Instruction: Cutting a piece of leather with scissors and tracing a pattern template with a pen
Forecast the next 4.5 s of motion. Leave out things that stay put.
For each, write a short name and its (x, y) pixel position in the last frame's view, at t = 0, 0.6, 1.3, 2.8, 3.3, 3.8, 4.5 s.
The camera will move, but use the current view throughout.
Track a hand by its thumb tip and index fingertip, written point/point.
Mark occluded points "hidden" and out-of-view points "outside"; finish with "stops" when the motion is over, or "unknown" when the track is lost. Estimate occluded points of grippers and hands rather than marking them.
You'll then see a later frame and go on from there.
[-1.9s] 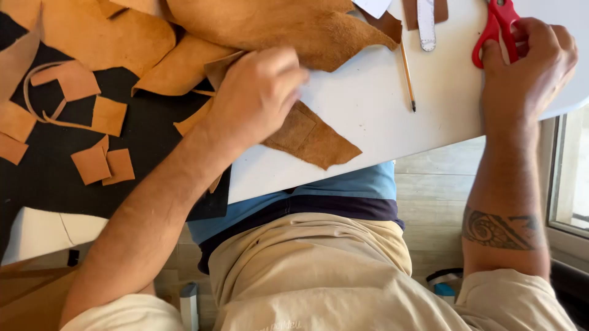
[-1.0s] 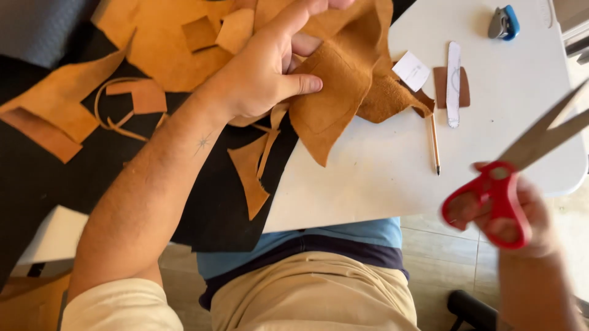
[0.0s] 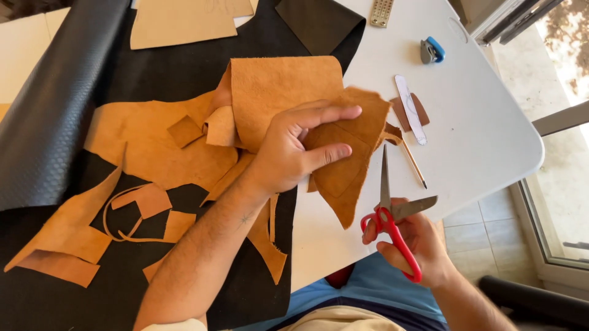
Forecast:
red-handled scissors: (386, 216) (400, 247) (399, 220) (392, 216) (391, 218) (389, 224) (384, 213)
tan leather piece with traced outline: (348, 156) (368, 175) (384, 180) (373, 192) (372, 196) (368, 197) (369, 185)
left hand: (352, 149)/(357, 111) (371, 166)/(381, 128) (389, 186)/(402, 140) (382, 181)/(371, 137) (382, 183)/(374, 147) (385, 190)/(364, 165) (386, 169)/(358, 174)
right hand: (378, 246)/(377, 218) (394, 275)/(385, 263) (383, 241)/(389, 235) (374, 227)/(396, 241) (375, 229)/(396, 244) (373, 246)/(396, 248) (370, 230)/(377, 233)

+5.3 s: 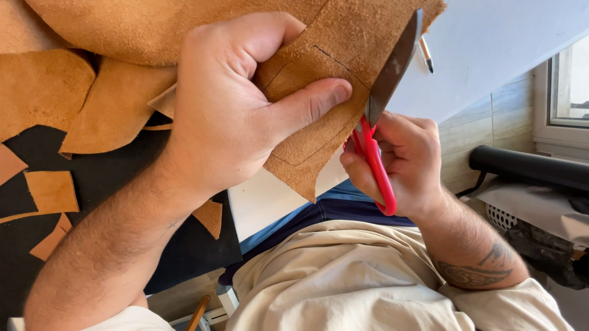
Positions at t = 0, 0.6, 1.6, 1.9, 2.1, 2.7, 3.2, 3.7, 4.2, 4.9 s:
red-handled scissors: (368, 124) (373, 136) (374, 144) (373, 149) (376, 150) (374, 147) (375, 149) (374, 150) (373, 155) (367, 145)
tan leather piece with traced outline: (313, 110) (304, 116) (302, 134) (302, 133) (305, 131) (308, 135) (309, 138) (308, 142) (314, 139) (309, 145)
left hand: (351, 83)/(275, 93) (346, 98)/(290, 97) (347, 114)/(351, 74) (343, 113)/(340, 79) (341, 114)/(334, 84) (332, 114)/(312, 96) (327, 108)/(295, 103) (320, 104)/(278, 109) (323, 104)/(267, 120) (340, 94)/(266, 120)
right hand: (346, 154)/(364, 154) (363, 162)/(362, 142) (365, 168)/(366, 147) (366, 171)/(366, 148) (367, 172)/(366, 151) (362, 171)/(370, 158) (367, 167)/(368, 147) (365, 168)/(367, 146) (359, 174)/(370, 157) (350, 167)/(367, 155)

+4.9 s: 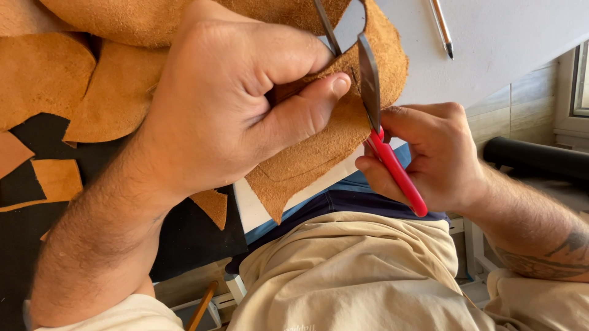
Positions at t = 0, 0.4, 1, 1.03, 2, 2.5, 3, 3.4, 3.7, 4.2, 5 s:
red-handled scissors: (376, 134) (377, 137) (374, 138) (374, 137) (370, 122) (458, 61) (531, 18) (487, 73) (402, 162) (389, 204) (327, 165)
tan leather piece with traced outline: (313, 133) (311, 138) (312, 142) (312, 141) (310, 138) (348, 135) (393, 98) (376, 148) (296, 179) (266, 212) (264, 217)
left hand: (348, 77)/(266, 106) (347, 79)/(272, 112) (345, 83)/(272, 114) (344, 84)/(276, 115) (339, 69)/(270, 105) (333, 123)/(350, 91) (412, 240)/(353, 205) (386, 253)/(397, 178) (317, 188)/(307, 155) (287, 226)/(294, 224) (281, 236)/(289, 231)
right hand: (358, 158)/(376, 146) (359, 157)/(392, 156) (363, 150)/(378, 154) (363, 151)/(377, 153) (371, 142)/(385, 146) (379, 149)/(390, 55) (457, 79)/(455, 40) (425, 132)/(414, 88) (353, 203)/(361, 165) (398, 246)/(396, 239) (338, 197)/(343, 188)

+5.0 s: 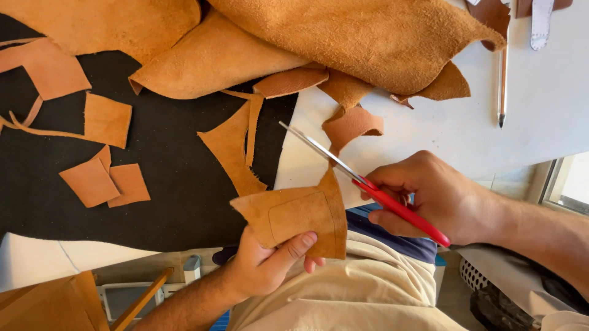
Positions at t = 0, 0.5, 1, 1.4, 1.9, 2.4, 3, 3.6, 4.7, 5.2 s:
red-handled scissors: (366, 185) (393, 203) (367, 222) (403, 197) (455, 164) (453, 134) (455, 139) (440, 139) (419, 135) (439, 134)
tan leather piece with traced outline: (296, 216) (265, 170) (284, 134) (342, 78) hidden hidden hidden hidden hidden hidden
left hand: (310, 239)/(316, 236) (297, 188)/(295, 174) (298, 151)/(239, 104) (388, 122)/(398, 85) unknown
right hand: (370, 217)/(374, 211) (384, 247)/(379, 236) (357, 242)/(346, 216) (390, 228)/(376, 209) (412, 206)/(416, 161) (414, 181)/(432, 180) (411, 179)/(428, 174) (410, 166)/(410, 148) (389, 163)/(396, 140) (401, 169)/(411, 161)

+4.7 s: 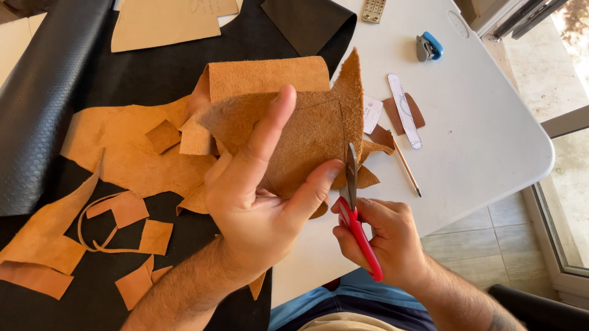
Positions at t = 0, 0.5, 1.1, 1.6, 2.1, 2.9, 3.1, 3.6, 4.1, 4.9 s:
tan leather piece with traced outline: (296, 143) (305, 149) (307, 145) (306, 145) (304, 150) (311, 153) (310, 154) (309, 155) (312, 158) (318, 159)
left hand: (336, 160)/(283, 100) (343, 164)/(297, 108) (341, 163)/(298, 107) (340, 163)/(298, 106) (337, 157)/(321, 128) (340, 158)/(325, 133) (340, 158)/(327, 132) (337, 159)/(325, 131) (341, 161)/(326, 130) (351, 162)/(339, 129)
right hand: (340, 228)/(338, 213) (340, 226)/(344, 221) (343, 221)/(338, 207) (342, 222)/(339, 207) (333, 231)/(342, 228) (337, 219)/(350, 216) (340, 218)/(350, 216) (340, 218)/(352, 220) (341, 222)/(353, 225) (348, 213)/(359, 217)

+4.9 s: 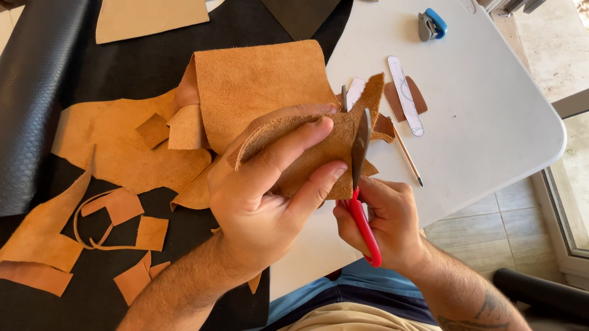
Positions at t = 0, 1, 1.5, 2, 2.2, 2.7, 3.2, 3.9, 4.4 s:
red-handled scissors: (354, 193) (361, 186) (360, 187) (344, 190) (343, 190) (346, 184) (346, 187) (347, 190) (359, 184)
tan leather piece with traced outline: (304, 154) (312, 157) (313, 155) (290, 159) (287, 160) (293, 161) (295, 161) (296, 163) (314, 150)
left hand: (340, 157)/(325, 122) (350, 165)/(335, 127) (349, 160)/(332, 125) (324, 143)/(293, 111) (319, 140)/(289, 116) (323, 140)/(296, 119) (325, 144)/(299, 119) (325, 144)/(299, 120) (336, 149)/(231, 53)
right hand: (344, 207)/(355, 211) (352, 206)/(363, 208) (349, 196)/(361, 209) (334, 207)/(340, 209) (329, 214)/(336, 213) (334, 208)/(342, 204) (331, 203)/(352, 207) (331, 202)/(354, 211) (340, 192)/(365, 209)

